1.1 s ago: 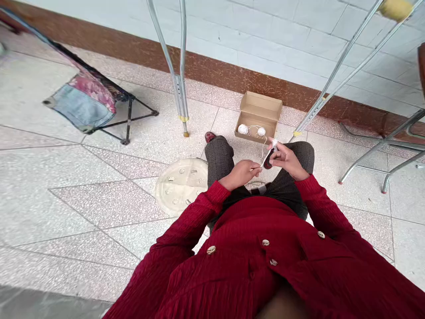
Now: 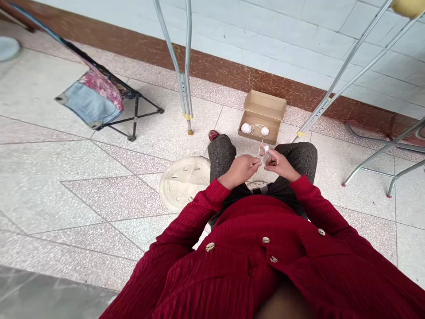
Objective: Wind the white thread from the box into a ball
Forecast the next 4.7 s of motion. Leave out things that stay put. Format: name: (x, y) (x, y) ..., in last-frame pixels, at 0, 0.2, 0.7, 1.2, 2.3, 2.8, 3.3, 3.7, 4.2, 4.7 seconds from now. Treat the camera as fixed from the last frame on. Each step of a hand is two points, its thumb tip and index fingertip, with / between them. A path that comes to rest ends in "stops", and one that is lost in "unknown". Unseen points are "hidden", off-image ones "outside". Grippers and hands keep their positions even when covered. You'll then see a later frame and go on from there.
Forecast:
small white thread ball: (266, 150) (267, 147) (272, 144) (269, 150) (266, 137) (263, 148) (264, 150) (266, 148) (263, 145) (263, 144)
left hand: (261, 163)/(257, 172) (264, 163)/(260, 169) (269, 165)/(264, 171) (265, 142)/(262, 150) (257, 162)/(255, 168) (258, 140)/(257, 147) (263, 149)/(265, 147) (265, 149)/(265, 156) (263, 144)/(262, 154) (264, 143)/(263, 150)
right hand: (263, 168)/(259, 146) (264, 167)/(260, 143) (270, 166)/(265, 140) (271, 173)/(262, 150) (264, 161)/(259, 130) (263, 172)/(257, 146) (264, 159)/(256, 150) (268, 148)/(260, 153) (271, 146)/(273, 137) (264, 147)/(259, 142)

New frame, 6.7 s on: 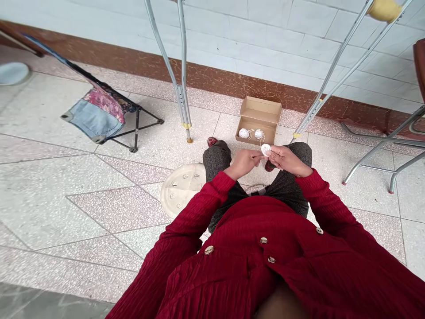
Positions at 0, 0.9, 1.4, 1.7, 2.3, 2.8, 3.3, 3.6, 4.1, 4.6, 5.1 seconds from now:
small white thread ball: (266, 150) (264, 149) (258, 164) (268, 147) (258, 167) (275, 144) (259, 168) (269, 146) (262, 157) (259, 164) (264, 158)
left hand: (262, 155)/(260, 163) (266, 161)/(263, 171) (260, 157)/(259, 164) (266, 166)/(263, 176) (258, 161)/(260, 165) (263, 171)/(260, 178) (257, 157)/(257, 164) (264, 167)/(260, 177) (261, 160)/(258, 171) (258, 158)/(257, 164) (265, 162)/(265, 167)
right hand: (266, 151)/(267, 160) (267, 150)/(267, 152) (262, 166)/(260, 169) (270, 150)/(271, 157) (261, 170)/(262, 174) (277, 145)/(276, 153) (262, 169)/(259, 171) (272, 150)/(270, 151) (263, 159)/(261, 163) (262, 166)/(262, 170) (264, 162)/(264, 168)

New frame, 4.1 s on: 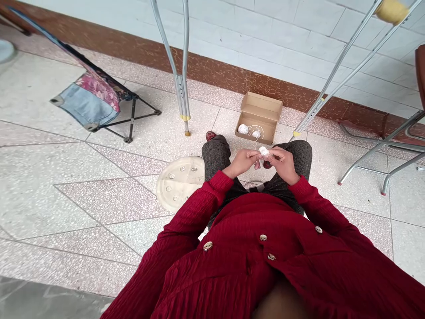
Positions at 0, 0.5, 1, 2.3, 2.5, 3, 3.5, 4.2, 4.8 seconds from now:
small white thread ball: (264, 152) (259, 160) (265, 154) (264, 161) (266, 158) (267, 154) (267, 163) (263, 167) (264, 165)
left hand: (262, 155)/(258, 166) (259, 152)/(257, 159) (266, 157)/(266, 162) (266, 158)/(263, 167) (264, 156)/(263, 165) (261, 171)/(256, 176) (266, 162)/(264, 171) (264, 161)/(261, 168) (263, 165)/(260, 169)
right hand: (265, 154)/(262, 158) (263, 161)/(262, 165) (265, 157)/(265, 163) (263, 164)/(260, 159) (265, 160)/(264, 158) (263, 154)/(267, 160) (267, 164)/(267, 167) (263, 170)/(263, 172) (264, 167)/(265, 169)

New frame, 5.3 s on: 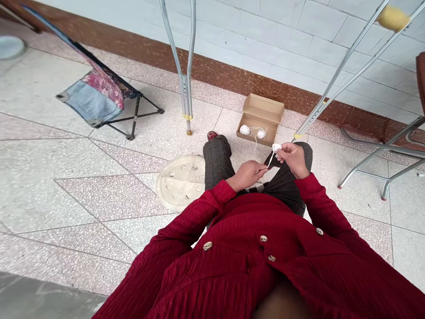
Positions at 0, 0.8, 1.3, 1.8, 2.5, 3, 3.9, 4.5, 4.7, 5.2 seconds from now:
small white thread ball: (276, 148) (276, 148) (264, 165) (266, 151) (261, 160) (266, 154) (276, 150) (267, 163) (274, 148) (267, 164)
left hand: (267, 169)/(264, 176) (264, 168)/(261, 176) (260, 162)/(260, 165) (261, 164)/(258, 171) (260, 154)/(257, 163) (263, 161)/(259, 169) (265, 171)/(260, 178) (261, 160)/(256, 168) (263, 167)/(258, 175) (261, 161)/(259, 169)
right hand: (275, 151)/(277, 153) (276, 150)/(279, 151) (267, 166)/(266, 166) (266, 155)/(268, 155) (258, 162)/(266, 157) (265, 156)/(267, 151) (273, 152)/(277, 150) (266, 166)/(268, 163) (274, 149)/(277, 148) (267, 166)/(268, 163)

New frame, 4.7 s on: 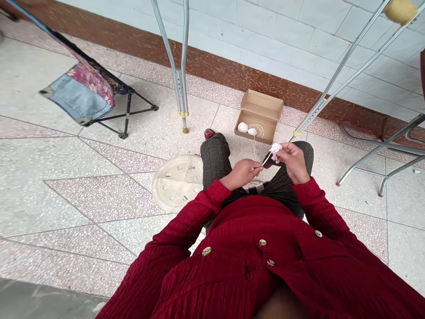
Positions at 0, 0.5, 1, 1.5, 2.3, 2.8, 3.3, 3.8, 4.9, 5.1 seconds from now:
small white thread ball: (276, 149) (268, 166) (262, 170) (269, 147) (268, 155) (269, 150) (272, 157) (261, 172) (269, 151) (259, 173)
left hand: (263, 168)/(258, 176) (262, 162)/(259, 170) (258, 160)/(257, 167) (263, 168)/(259, 175) (261, 166)/(259, 171) (265, 167)/(261, 175) (262, 161)/(258, 170) (259, 159)/(255, 167) (263, 171)/(260, 177) (258, 162)/(256, 169)
right hand: (275, 150)/(278, 148) (269, 168)/(269, 164) (262, 173)/(264, 169) (267, 148)/(272, 147) (266, 158)/(269, 153) (269, 154)/(273, 147) (271, 160)/(271, 153) (262, 176)/(259, 169) (268, 157)/(271, 152) (260, 175)/(262, 169)

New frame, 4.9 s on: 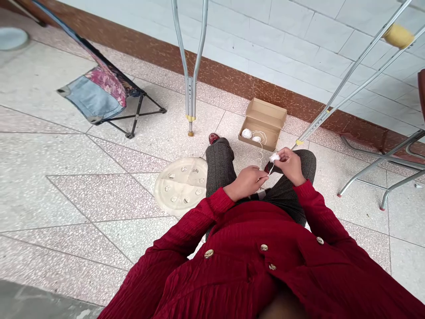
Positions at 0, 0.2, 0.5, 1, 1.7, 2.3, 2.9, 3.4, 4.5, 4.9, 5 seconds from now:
small white thread ball: (274, 158) (263, 179) (268, 171) (269, 162) (271, 164) (264, 169) (270, 156) (283, 150) (263, 178) (278, 156) (277, 155)
left hand: (268, 177)/(264, 182) (263, 168)/(261, 175) (263, 173)/(262, 183) (265, 183)/(260, 188) (262, 170)/(258, 178) (261, 160)/(259, 167) (258, 166)/(255, 174) (248, 156)/(250, 156) (263, 162)/(264, 167) (266, 174)/(260, 183) (263, 174)/(258, 183)
right hand: (273, 163)/(277, 159) (265, 181)/(267, 175) (268, 174)/(271, 169) (271, 164)/(271, 157) (269, 170)/(270, 164) (263, 173)/(265, 167) (270, 159)/(271, 155) (282, 154)/(284, 148) (263, 182)/(265, 175) (278, 159)/(282, 155) (277, 158)/(281, 155)

